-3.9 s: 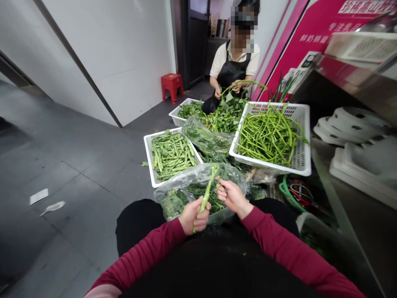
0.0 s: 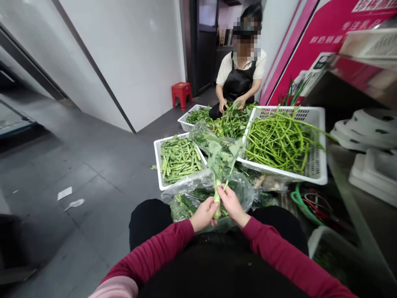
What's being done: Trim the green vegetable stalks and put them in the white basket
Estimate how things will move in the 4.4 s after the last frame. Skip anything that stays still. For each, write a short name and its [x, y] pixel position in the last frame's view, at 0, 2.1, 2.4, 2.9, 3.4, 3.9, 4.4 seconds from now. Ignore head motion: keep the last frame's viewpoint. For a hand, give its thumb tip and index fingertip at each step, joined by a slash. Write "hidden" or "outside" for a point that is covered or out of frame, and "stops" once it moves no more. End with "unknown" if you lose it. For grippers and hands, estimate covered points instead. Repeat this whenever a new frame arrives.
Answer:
green vegetable stalk: [218, 180] [204, 179] [209, 187] [206, 181] [189, 179] [200, 180] [205, 182]
left hand: [217, 201]/[218, 205] [200, 186]/[204, 194] [204, 191]/[209, 204] [202, 187]/[206, 196] [187, 180]/[192, 187] [196, 186]/[199, 197] [200, 193]/[202, 201]
right hand: [219, 186]/[216, 187] [209, 195]/[211, 200] [222, 178]/[228, 188] [209, 192]/[210, 197] [211, 212]/[213, 212] [210, 174]/[207, 178] [213, 189]/[217, 188]

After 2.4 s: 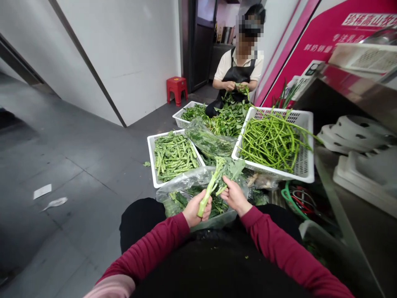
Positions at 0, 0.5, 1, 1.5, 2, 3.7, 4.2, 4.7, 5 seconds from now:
green vegetable stalk: [211, 185] [206, 180] [189, 177] [201, 179] [206, 181] [185, 176] [158, 151] hidden hidden
left hand: [205, 190]/[210, 202] [203, 185]/[206, 194] [187, 179]/[191, 185] [197, 184]/[200, 195] [202, 192]/[203, 200] [188, 182]/[186, 188] [165, 152]/[162, 150] [192, 188]/[191, 189] [195, 212]/[195, 215]
right hand: [223, 177]/[229, 186] [211, 191]/[211, 196] [210, 210]/[212, 210] [211, 172]/[207, 176] [213, 187]/[216, 186] [217, 191]/[221, 192] [218, 177]/[218, 179] [224, 173]/[223, 178] [223, 178]/[220, 179]

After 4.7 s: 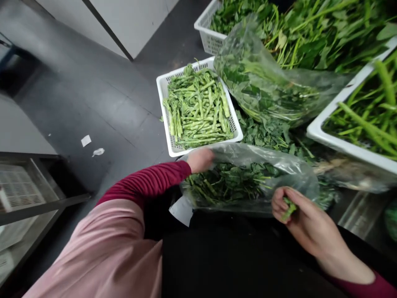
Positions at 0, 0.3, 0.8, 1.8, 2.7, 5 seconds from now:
thick green vegetable stalk: hidden hidden [220, 205] [235, 252] [229, 294] [211, 259]
left hand: [213, 167]/[212, 168] [214, 191]/[213, 193] [210, 219]/[207, 215] [227, 262]/[224, 255] outside [205, 283]/[201, 264]
right hand: [284, 190]/[278, 197] [278, 199]/[269, 195] [250, 210]/[243, 206] [265, 268]/[266, 264] outside/[251, 288] unknown

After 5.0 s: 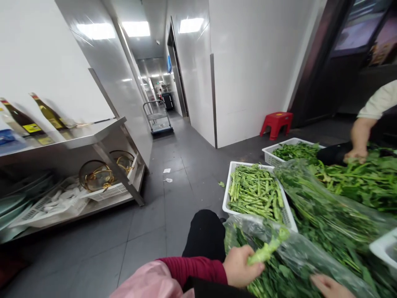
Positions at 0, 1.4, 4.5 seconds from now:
thick green vegetable stalk: [265, 251] [260, 242] hidden
left hand: [259, 262]/[254, 260] [259, 245]/[254, 248] [257, 240]/[255, 236]

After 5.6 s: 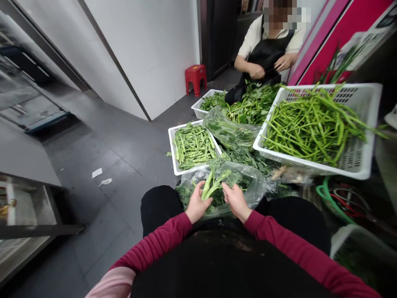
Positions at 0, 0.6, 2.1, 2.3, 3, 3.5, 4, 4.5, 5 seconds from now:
green vegetable stalk: [207, 184] [204, 175] [211, 183] [210, 180] [211, 181] [214, 179] [206, 172] stops
green vegetable stalk: [215, 187] [211, 177] [213, 183] [211, 183] [211, 188] [217, 178] stops
left hand: [212, 199]/[206, 183] [210, 189]/[208, 180] [210, 187]/[213, 196] [208, 183]/[210, 191] [209, 186]/[212, 197] [212, 189]/[213, 196] stops
right hand: [222, 185]/[226, 190] [227, 191]/[235, 193] [219, 180]/[223, 187] [212, 194]/[215, 199] [217, 175]/[218, 179] [229, 169]/[231, 170] [218, 188]/[219, 192] [226, 172]/[229, 175] [233, 174]/[231, 173]

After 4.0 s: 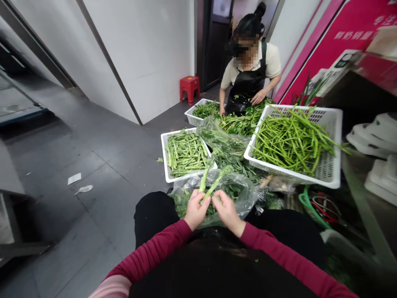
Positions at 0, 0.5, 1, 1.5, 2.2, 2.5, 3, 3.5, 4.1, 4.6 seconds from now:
green vegetable stalk: [204, 180] [206, 177] [206, 178] [208, 180] [217, 196] [220, 188] [201, 155] [195, 155] hidden hidden
green vegetable stalk: [215, 185] [214, 190] [214, 187] [217, 188] [218, 200] [225, 195] [207, 167] [197, 160] [224, 187] [221, 185]
left hand: [210, 198]/[209, 204] [208, 201]/[208, 203] [211, 199]/[209, 205] [211, 202]/[212, 206] [212, 200]/[211, 212] [211, 205]/[211, 214] [197, 173]/[194, 174] [192, 165]/[194, 160] [219, 197]/[221, 195] [218, 200]/[216, 196]
right hand: [216, 196]/[217, 199] [223, 179]/[226, 182] [230, 182]/[228, 181] [215, 200]/[216, 197] [233, 184]/[234, 183] [232, 193]/[237, 192] [222, 191]/[221, 191] [223, 181]/[225, 181] [240, 181]/[240, 182] [320, 213]/[315, 209]

